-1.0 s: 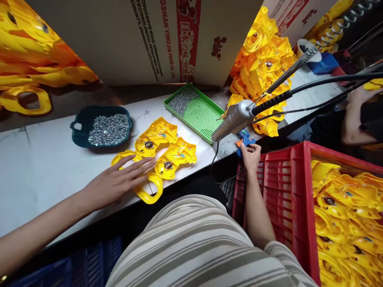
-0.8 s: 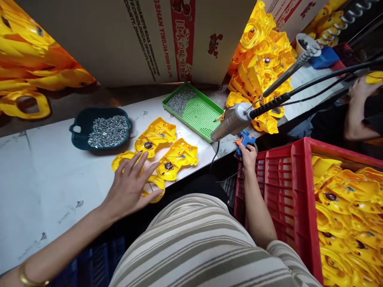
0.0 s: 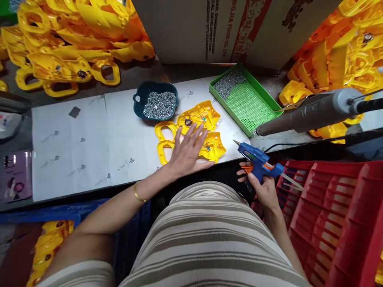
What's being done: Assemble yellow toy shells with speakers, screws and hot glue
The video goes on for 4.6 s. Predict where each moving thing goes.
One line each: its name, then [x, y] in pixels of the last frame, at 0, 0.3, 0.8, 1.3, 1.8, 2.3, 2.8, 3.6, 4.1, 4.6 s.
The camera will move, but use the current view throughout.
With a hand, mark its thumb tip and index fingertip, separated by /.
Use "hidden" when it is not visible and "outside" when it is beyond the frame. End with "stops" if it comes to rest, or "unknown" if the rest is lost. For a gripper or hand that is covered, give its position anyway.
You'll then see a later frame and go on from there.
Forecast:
blue hot glue gun: [257, 160] [253, 160] [250, 159] [251, 159] [251, 158] [251, 158] [247, 159] [246, 133] [240, 126] [240, 125]
left hand: [212, 163]/[208, 132] [225, 160]/[219, 131] stops
right hand: [249, 174]/[244, 169] [247, 171]/[241, 168] [245, 169]/[239, 169] [244, 171]/[241, 172] [244, 172]/[244, 173] [243, 171]/[244, 175] [243, 172]/[241, 172] [239, 144]/[234, 143] [234, 135]/[229, 137] [233, 134]/[232, 142]

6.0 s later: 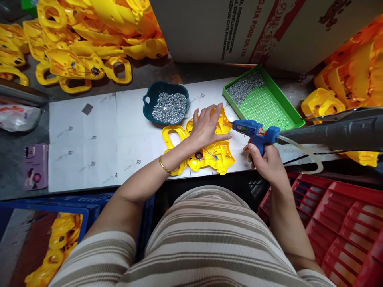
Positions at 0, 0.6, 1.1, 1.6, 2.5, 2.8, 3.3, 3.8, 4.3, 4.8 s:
blue hot glue gun: [256, 134] [271, 167] [330, 174] [310, 159] stops
left hand: [229, 137]/[222, 105] [227, 135]/[222, 103] [231, 133]/[221, 101] [209, 158]/[198, 130] [201, 167]/[191, 147] [220, 160]/[221, 156] [220, 161]/[220, 157] [223, 162]/[222, 161] [218, 160]/[218, 159] [222, 160]/[223, 156]
right hand: [247, 144]/[246, 151] [262, 180]/[255, 170] [320, 177]/[313, 172] [316, 171]/[320, 168] [209, 157]/[209, 156] [226, 159]/[225, 156] [229, 160]/[225, 156] [230, 162]/[228, 157] [232, 161]/[230, 159] [232, 161]/[230, 160]

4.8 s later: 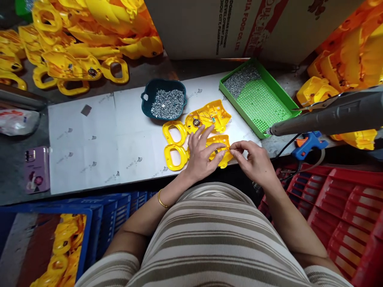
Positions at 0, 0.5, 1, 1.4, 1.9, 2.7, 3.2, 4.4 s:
yellow toy shell with speaker: [200, 153] [200, 153] [200, 154] [199, 157] [196, 161] [191, 157] stops
left hand: [222, 152]/[223, 148] [223, 150]/[222, 152] [226, 149]/[224, 151] [224, 155]/[223, 157] [221, 160]/[219, 156] [190, 124]/[187, 117] [189, 121]/[190, 124] [222, 113]/[220, 113]
right hand: [232, 152]/[230, 151] [243, 145]/[238, 140] [233, 152]/[226, 145] [227, 153]/[222, 147] [221, 158]/[219, 155] [213, 126]/[211, 125] [191, 118]/[189, 119] [222, 108]/[225, 110]

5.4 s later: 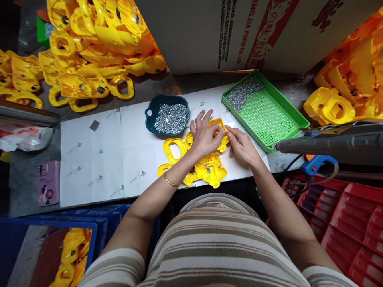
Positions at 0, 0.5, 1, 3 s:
left hand: [223, 132]/[220, 135] [220, 133]/[220, 135] [220, 131]/[216, 127] unknown
right hand: [227, 133]/[222, 126] [219, 128]/[218, 132] [218, 128]/[216, 126] [250, 196]/[246, 196]

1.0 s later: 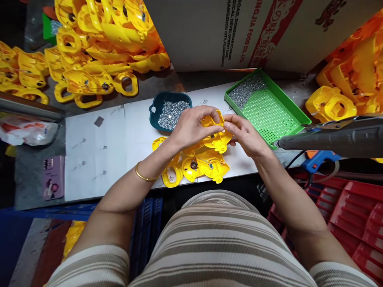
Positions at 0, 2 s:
right hand: [222, 124]/[219, 122] [251, 192]/[247, 193]

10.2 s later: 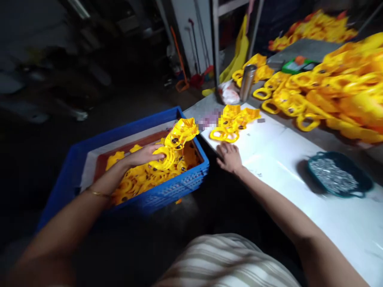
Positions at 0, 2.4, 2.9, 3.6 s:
stack of yellow toy shells: [175, 142] [262, 138] stops
stack of yellow toy shells: hidden hidden [128, 136] [306, 157]
right hand: [221, 160]/[221, 148] [191, 184]/[185, 173] [193, 190]/[189, 172] [295, 171]/[295, 162]

